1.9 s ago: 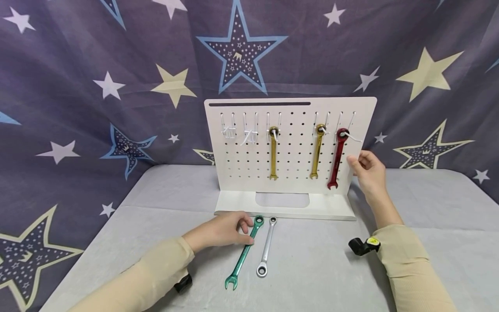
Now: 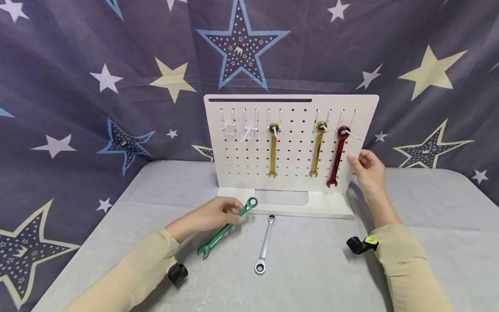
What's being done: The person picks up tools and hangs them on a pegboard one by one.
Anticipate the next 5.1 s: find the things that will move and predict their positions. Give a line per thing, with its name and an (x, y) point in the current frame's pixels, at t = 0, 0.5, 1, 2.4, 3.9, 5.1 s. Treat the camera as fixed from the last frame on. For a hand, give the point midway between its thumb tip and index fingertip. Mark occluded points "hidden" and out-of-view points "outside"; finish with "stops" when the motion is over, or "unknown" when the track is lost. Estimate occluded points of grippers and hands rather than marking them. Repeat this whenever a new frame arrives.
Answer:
green combination wrench: (228, 228) (234, 199) (239, 179) (252, 157) stops
left hand: (239, 216) (238, 187) (239, 166) (248, 144) (257, 198) (264, 227)

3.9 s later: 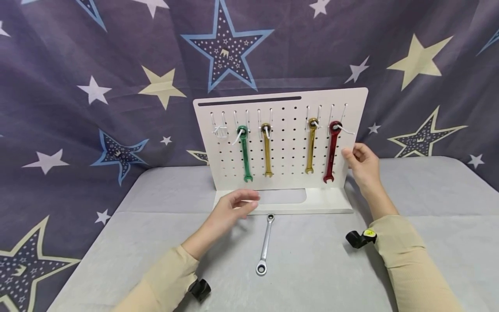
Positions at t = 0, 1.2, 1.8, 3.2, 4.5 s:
silver double ring wrench: (266, 244) (262, 243) (256, 240) (231, 204) (214, 159)
left hand: (252, 199) (262, 228) (260, 231) (235, 191) (212, 145)

